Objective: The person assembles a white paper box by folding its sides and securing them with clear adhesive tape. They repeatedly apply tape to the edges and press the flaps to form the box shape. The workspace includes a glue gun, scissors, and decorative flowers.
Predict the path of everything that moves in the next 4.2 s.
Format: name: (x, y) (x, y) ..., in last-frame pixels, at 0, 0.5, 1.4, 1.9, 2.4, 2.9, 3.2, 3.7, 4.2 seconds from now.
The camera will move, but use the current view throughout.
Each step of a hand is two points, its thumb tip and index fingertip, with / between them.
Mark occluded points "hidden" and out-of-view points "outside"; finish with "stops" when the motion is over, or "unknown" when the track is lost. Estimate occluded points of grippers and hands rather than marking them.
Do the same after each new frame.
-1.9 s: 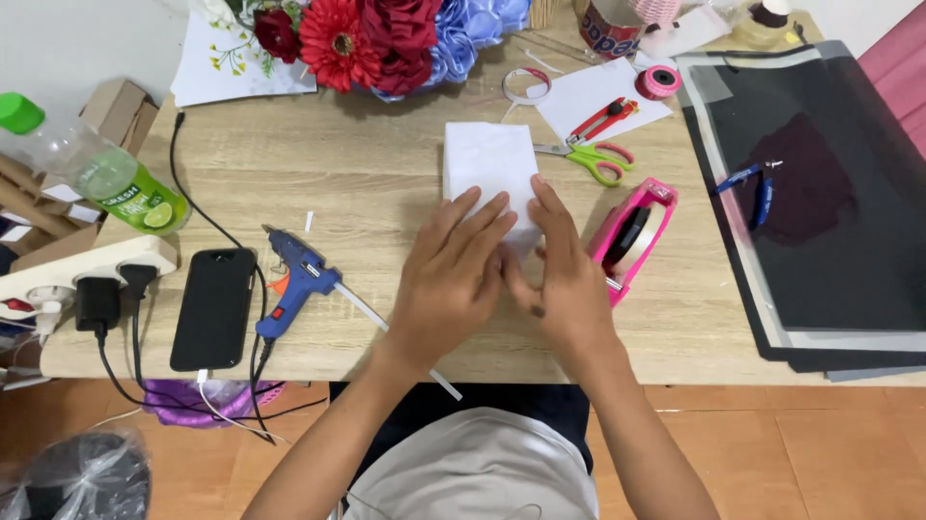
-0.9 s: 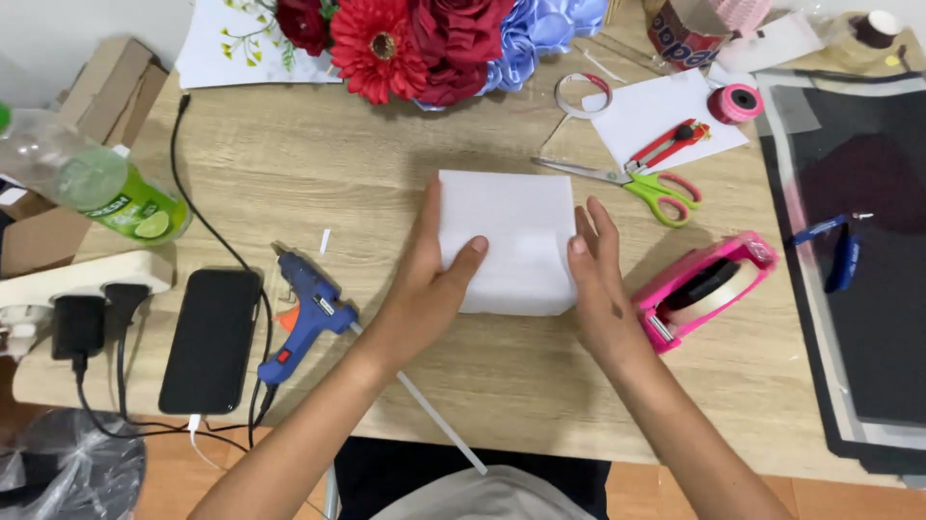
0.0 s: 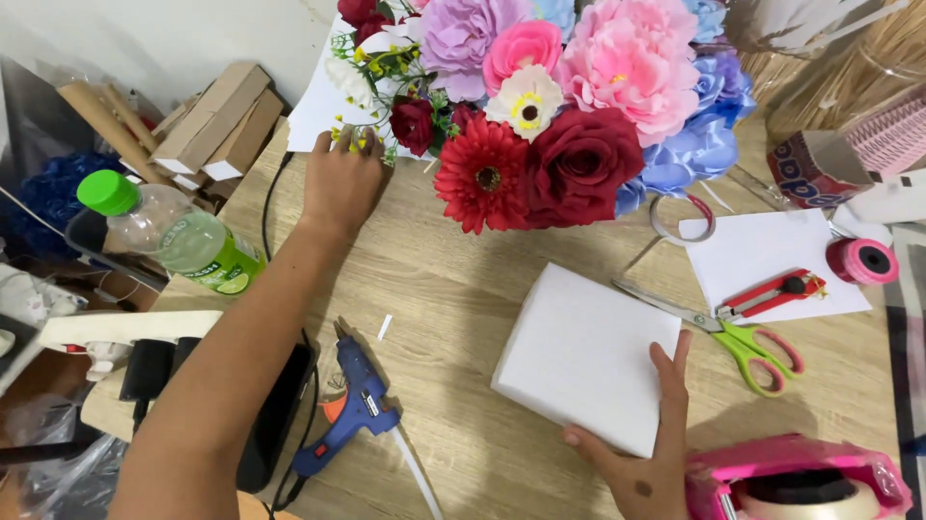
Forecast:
white paper-covered box: (590, 357) (594, 371) outside (603, 506) (577, 478) (593, 465) (582, 437) (586, 468) (589, 471)
white paper sheet with printed table: (347, 101) (355, 128) outside outside outside outside (554, 513) outside outside
left hand: (369, 171)/(375, 136) (365, 188)/(349, 194) outside/(348, 478) outside/(468, 487) outside outside outside outside outside
right hand: (567, 435)/(655, 349) (579, 436)/(646, 374) outside outside/(695, 505) outside/(634, 468) outside/(658, 468) (596, 506)/(650, 432) outside/(651, 460) outside/(637, 462)

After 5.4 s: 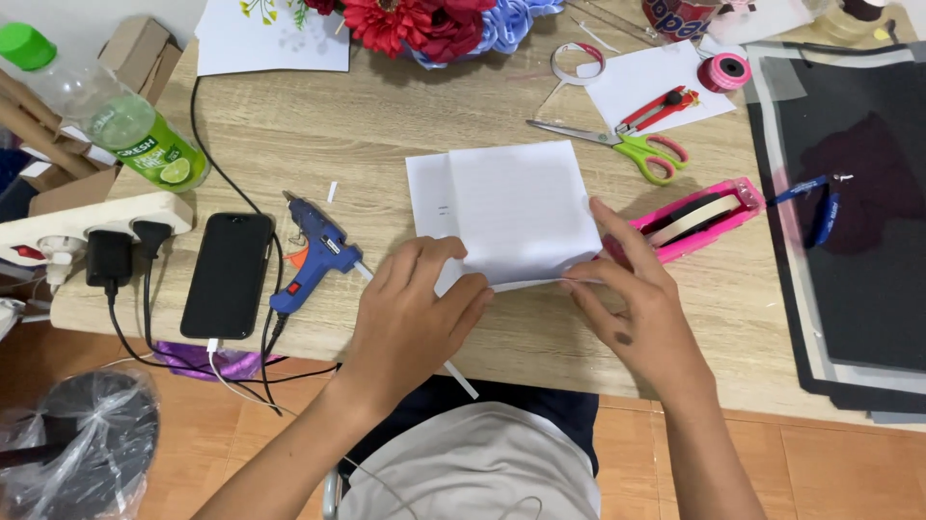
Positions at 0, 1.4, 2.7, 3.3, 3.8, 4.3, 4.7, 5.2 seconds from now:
white paper-covered box: (524, 211) (479, 212) (497, 207) (502, 209) (501, 205) (501, 206) (492, 211) (488, 214)
white paper sheet with printed table: (495, 238) (477, 236) (484, 223) (491, 220) (490, 220) (492, 218) (494, 234) (491, 244)
left hand: (485, 281)/(471, 284) (466, 271)/(462, 247) (501, 265)/(500, 255) (510, 252)/(508, 250) (518, 256)/(523, 241) (518, 254)/(520, 242) (501, 265)/(506, 256) (499, 266)/(505, 260)
right hand: (574, 284)/(567, 277) (542, 135)/(517, 182) (520, 269)/(519, 262) (531, 258)/(529, 260) (524, 264)/(529, 256) (537, 243)/(543, 243) (597, 139)/(523, 147) (558, 133)/(505, 162)

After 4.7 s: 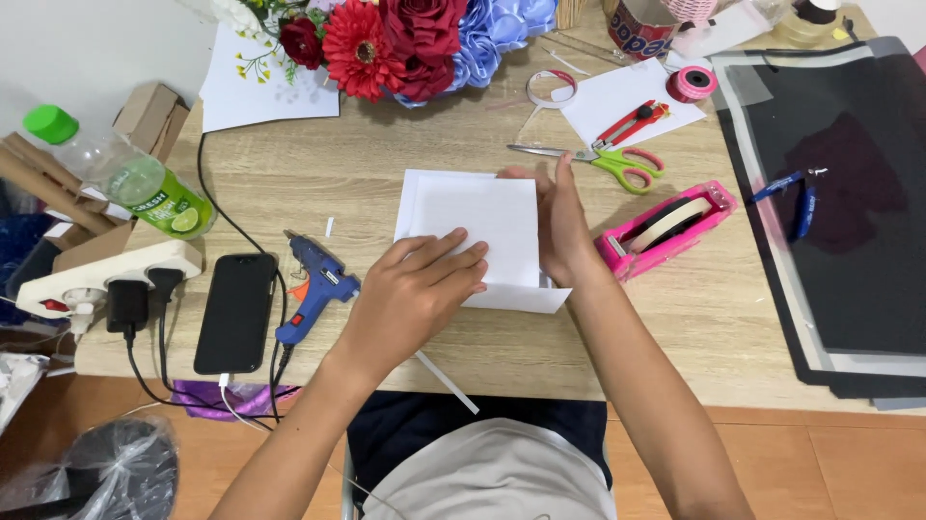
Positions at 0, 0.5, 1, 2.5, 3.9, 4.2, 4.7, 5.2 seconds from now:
white paper sheet with printed table: (477, 253) (476, 262) (473, 260) (473, 314) (473, 314) (463, 307) (468, 307) (456, 263)
pink tape dispenser: (666, 230) (666, 230) (652, 234) (503, 184) (605, 190) (637, 218) (629, 216) (629, 216)
left hand: (486, 280)/(490, 272) (485, 282)/(490, 275) (483, 284)/(488, 275) (504, 211)/(483, 227) (441, 324)/(435, 314) (464, 380)/(463, 376) (456, 350)/(473, 372) (454, 296)/(467, 313)
right hand: (568, 157)/(503, 170) (527, 156)/(486, 185) (608, 275)/(627, 270) (506, 261)/(512, 231) (611, 253)/(624, 225) (633, 273)/(643, 254) (559, 292)/(549, 272) (508, 283)/(479, 265)

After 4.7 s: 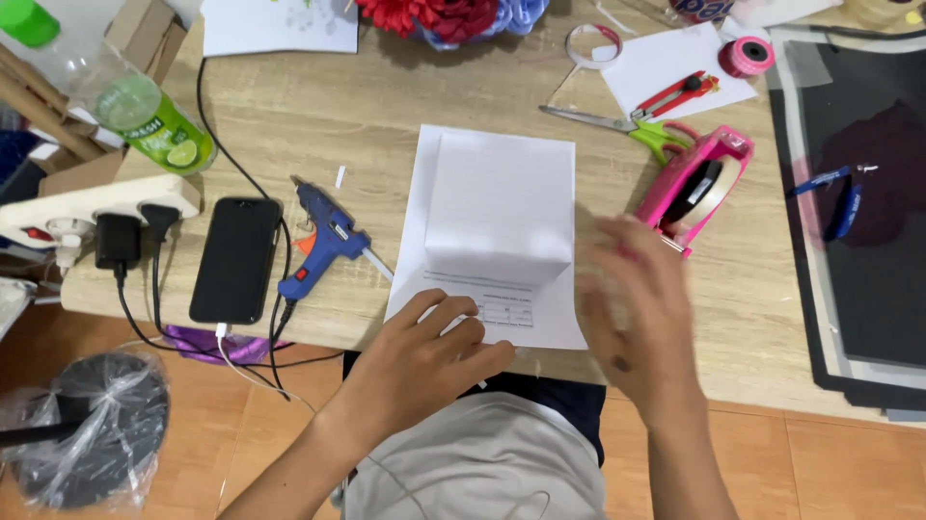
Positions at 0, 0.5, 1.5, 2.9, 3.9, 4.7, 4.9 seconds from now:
white paper sheet with printed table: (492, 282) (484, 233) (495, 235) (483, 230) (482, 234) (491, 244) (487, 244)
left hand: (475, 326)/(492, 351) (478, 269)/(493, 289) (480, 248)/(477, 262) (507, 290)/(517, 273) (502, 282)/(505, 290) (502, 288)/(504, 295) (501, 288)/(501, 297)
right hand: (595, 276)/(587, 252) (541, 260)/(509, 237) (607, 258)/(581, 228) (515, 254)/(505, 241) (519, 256)/(498, 240) (502, 124)/(521, 164) (512, 123)/(536, 163)

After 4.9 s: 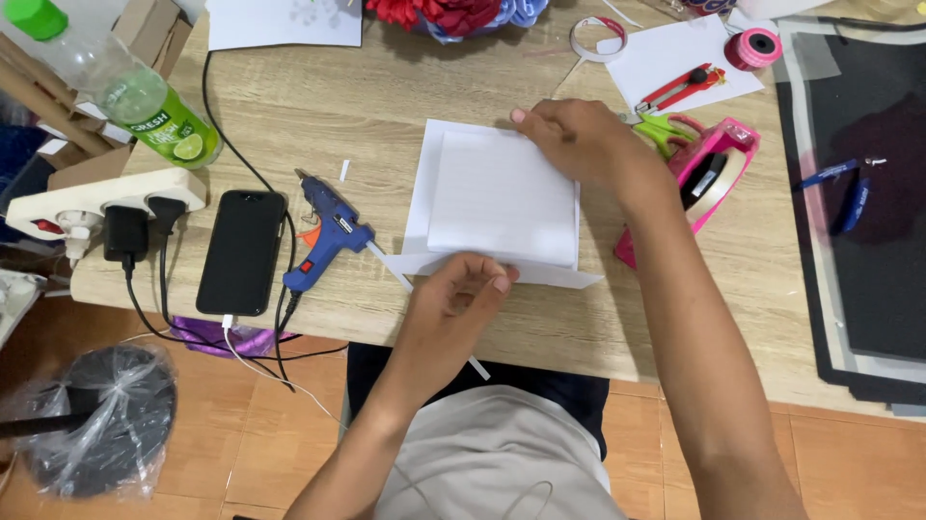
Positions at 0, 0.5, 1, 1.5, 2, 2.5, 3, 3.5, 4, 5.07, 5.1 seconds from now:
white paper-covered box: (505, 196) (502, 194) (502, 194) (502, 193) (503, 192) (503, 193) (509, 184) (497, 197) (481, 179) (518, 204) (519, 203)
white paper sheet with printed table: (492, 234) (485, 230) (482, 230) (485, 229) (486, 228) (487, 226) (492, 217) (514, 252) (526, 238) (513, 268) (514, 270)
left hand: (505, 278)/(505, 287) (502, 277)/(507, 285) (497, 270)/(511, 286) (497, 267)/(503, 295) (496, 272)/(504, 289) (496, 258)/(494, 281) (494, 257)/(473, 264) (485, 194)/(444, 179) (520, 244)/(482, 146) (528, 272)/(521, 171) (532, 275)/(524, 176)
right hand: (517, 113)/(540, 154) (518, 257)/(518, 250) (520, 251)/(512, 250) (515, 250)/(513, 254) (507, 253)/(507, 246) (505, 252)/(507, 245) (515, 245)/(506, 230) (524, 262)/(502, 227) (477, 336)/(495, 272) (506, 356)/(511, 310) (505, 365)/(513, 314)

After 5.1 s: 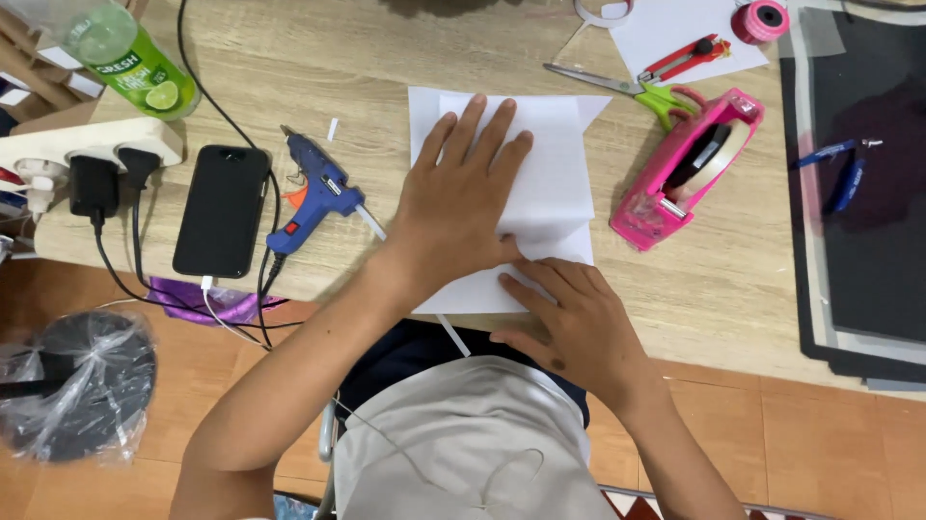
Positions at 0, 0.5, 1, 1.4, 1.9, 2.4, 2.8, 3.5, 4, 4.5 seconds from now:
white paper-covered box: (514, 169) (513, 144) (521, 198) (524, 171) (520, 120) stops
white paper sheet with printed table: (506, 238) (497, 217) (531, 153) (532, 131) (533, 81) stops
pink tape dispenser: (687, 168) (687, 168) (687, 168) (687, 168) (720, 160) (706, 189) (696, 195) (699, 175) stops
strip of clear tape: hidden hidden hidden hidden hidden hidden (631, 246) (529, 238) (479, 128) (455, 100)
left hand: (525, 243)/(521, 138) (523, 203)/(537, 90) (511, 217)/(555, 183) (510, 199)/(553, 168) (682, 210)/(714, 195) (675, 246)/(681, 201) (628, 253)/(622, 251) (520, 240)/(526, 246) (464, 158)/(471, 148) (433, 146)/(378, 62)
right hand: (494, 333)/(504, 282) (480, 320)/(499, 254) (492, 310)/(512, 272) (595, 292)/(589, 293) (676, 229)/(679, 220) (653, 256)/(658, 249) (649, 255)/(659, 249) (525, 271)/(549, 203) (489, 104)/(480, 99) (455, 64)/(454, 70)

